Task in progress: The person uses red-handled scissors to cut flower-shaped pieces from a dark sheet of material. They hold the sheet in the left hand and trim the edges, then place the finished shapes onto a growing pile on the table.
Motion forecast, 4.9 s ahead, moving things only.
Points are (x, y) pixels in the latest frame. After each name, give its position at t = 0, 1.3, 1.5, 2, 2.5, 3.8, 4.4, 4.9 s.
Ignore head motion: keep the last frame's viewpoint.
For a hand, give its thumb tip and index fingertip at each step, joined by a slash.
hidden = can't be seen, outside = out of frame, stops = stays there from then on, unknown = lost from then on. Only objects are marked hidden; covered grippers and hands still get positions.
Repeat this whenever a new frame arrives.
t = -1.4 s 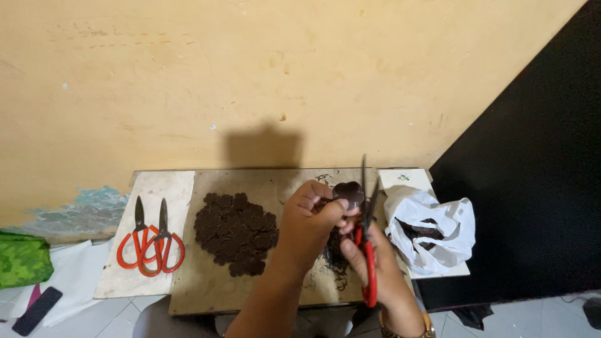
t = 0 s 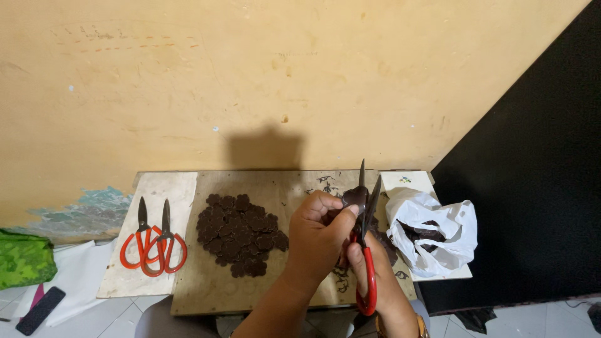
dark brown flower-shaped piece: (355, 200) (351, 202) (352, 202) (352, 203) (352, 210) (353, 222) stops
left hand: (352, 210)/(340, 214) (348, 211)/(339, 210) (350, 214)/(341, 211) (349, 213)/(340, 210) (348, 218)/(345, 212) (351, 221)/(350, 220) stops
right hand: (353, 246)/(343, 249) (353, 251)/(344, 248) (354, 251)/(347, 251) (354, 249)/(345, 249) (354, 256)/(339, 249) (358, 257)/(342, 249) (362, 262)/(344, 255) (357, 256)/(346, 251)

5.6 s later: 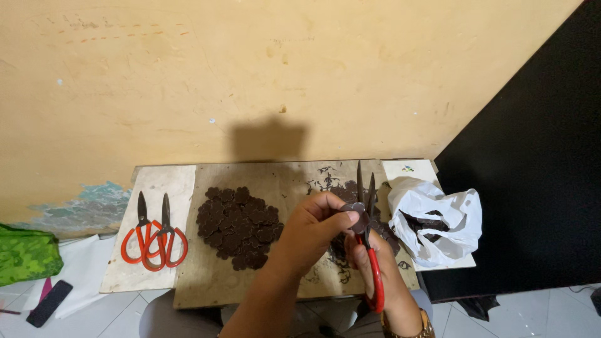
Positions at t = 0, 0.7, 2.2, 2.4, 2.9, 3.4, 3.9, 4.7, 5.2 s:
dark brown flower-shaped piece: (354, 216) (349, 215) (339, 201) (337, 200) (344, 205) (345, 207) (342, 209) stops
left hand: (351, 216)/(348, 218) (349, 213)/(353, 213) (342, 209)/(342, 202) (342, 209)/(343, 202) (348, 215)/(344, 202) (348, 216)/(344, 203) (346, 218)/(341, 201) (345, 224)/(333, 195) (343, 222)/(331, 197)
right hand: (359, 248)/(341, 233) (356, 247)/(352, 254) (351, 245)/(349, 255) (353, 248)/(349, 251) (350, 251)/(348, 252) (357, 249)/(351, 257) (353, 258)/(350, 255) (355, 259)/(354, 262) (352, 258)/(352, 261)

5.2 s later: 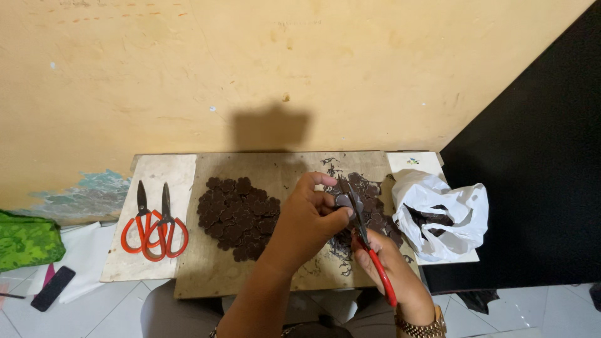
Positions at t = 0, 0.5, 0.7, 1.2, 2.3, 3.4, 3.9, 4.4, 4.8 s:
red-handled scissors: (364, 239) (364, 240) (363, 242) (373, 245) (378, 241) (373, 234) (374, 234) (372, 233) (365, 239)
dark brown flower-shaped piece: (345, 203) (346, 205) (346, 207) (360, 215) (366, 219) (355, 211) (351, 209) (349, 199) (343, 199)
left hand: (347, 214)/(334, 187) (348, 216)/(336, 193) (348, 217)/(340, 205) (361, 224)/(355, 223) (363, 216)/(363, 216) (352, 210)/(348, 207) (348, 208)/(353, 202) (349, 203)/(349, 198) (343, 207)/(340, 195)
right hand: (356, 250)/(355, 254) (356, 254)/(355, 254) (352, 255)/(351, 252) (373, 264)/(352, 240) (373, 257)/(353, 246) (364, 242)/(362, 253) (363, 245)/(357, 243) (356, 246)/(355, 244) (354, 250)/(350, 248)

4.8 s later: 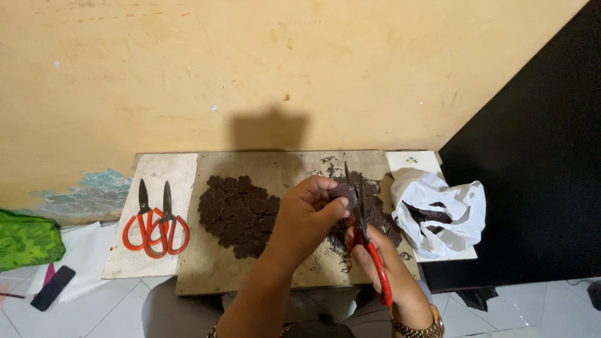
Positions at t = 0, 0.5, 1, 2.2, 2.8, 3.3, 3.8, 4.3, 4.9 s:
dark brown flower-shaped piece: (343, 195) (343, 197) (342, 199) (347, 210) (358, 217) (358, 216) (352, 213) (339, 205) (342, 205)
left hand: (343, 203)/(340, 192) (344, 206)/(338, 191) (344, 208)/(335, 191) (350, 216)/(345, 214) (355, 218)/(353, 219) (355, 215)/(351, 214) (352, 212)/(349, 212) (344, 210)/(344, 205) (344, 210)/(342, 215)
right hand: (353, 245)/(350, 243) (351, 246)/(349, 247) (356, 244)/(356, 253) (359, 260)/(347, 252) (367, 256)/(345, 236) (363, 247)/(345, 235) (361, 244)/(356, 247) (360, 241)/(351, 242) (351, 253)/(346, 248)

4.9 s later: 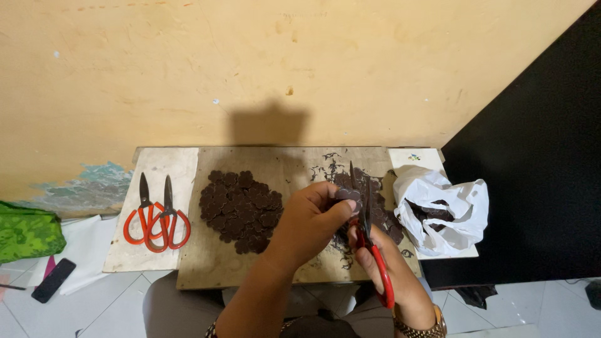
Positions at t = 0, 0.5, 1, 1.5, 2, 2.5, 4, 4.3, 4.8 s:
dark brown flower-shaped piece: (348, 199) (354, 200) (350, 199) (345, 197) (342, 202) (340, 204) (345, 204) (351, 206) (357, 210)
left hand: (351, 205)/(348, 210) (356, 206)/(355, 209) (354, 206)/(355, 206) (350, 208)/(344, 196) (346, 212)/(335, 184) (342, 213)/(327, 181) (350, 214)/(341, 207) (355, 212)/(349, 214) (359, 215)/(351, 215)
right hand: (357, 248)/(351, 244) (361, 246)/(353, 243) (362, 245)/(359, 254) (356, 244)/(359, 252) (353, 251)/(356, 254) (353, 248)/(347, 254) (359, 249)/(357, 253) (365, 248)/(351, 246) (363, 243)/(349, 239)

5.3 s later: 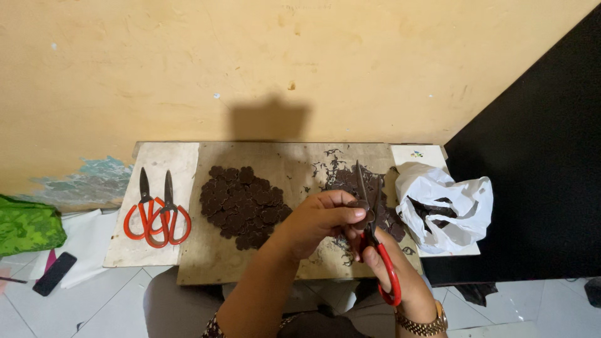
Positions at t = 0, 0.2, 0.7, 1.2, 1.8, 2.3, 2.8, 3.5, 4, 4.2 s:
red-handled scissors: (371, 233) (373, 232) (377, 225) (368, 230) (368, 228) (369, 227) (366, 228) (361, 224) (357, 226) (356, 225)
dark brown flower-shaped piece: (362, 212) (359, 210) (354, 202) (344, 196) (351, 194) (349, 193) (342, 189) (341, 187) (335, 186) (334, 185)
left hand: (359, 212)/(356, 217) (361, 212)/(357, 215) (353, 206)/(351, 203) (348, 202)/(346, 200) (356, 203)/(353, 199) (355, 202)/(350, 195) (348, 197)/(343, 192) (346, 195)/(341, 190) (341, 197)/(338, 188) (341, 194)/(337, 187)
right hand: (369, 249)/(349, 240) (365, 244)/(350, 229) (366, 230)/(357, 237) (355, 242)/(352, 240) (357, 237)/(351, 239) (362, 234)/(354, 241) (357, 235)/(356, 247) (353, 231)/(347, 238) (354, 240)/(341, 239) (348, 236)/(342, 236)

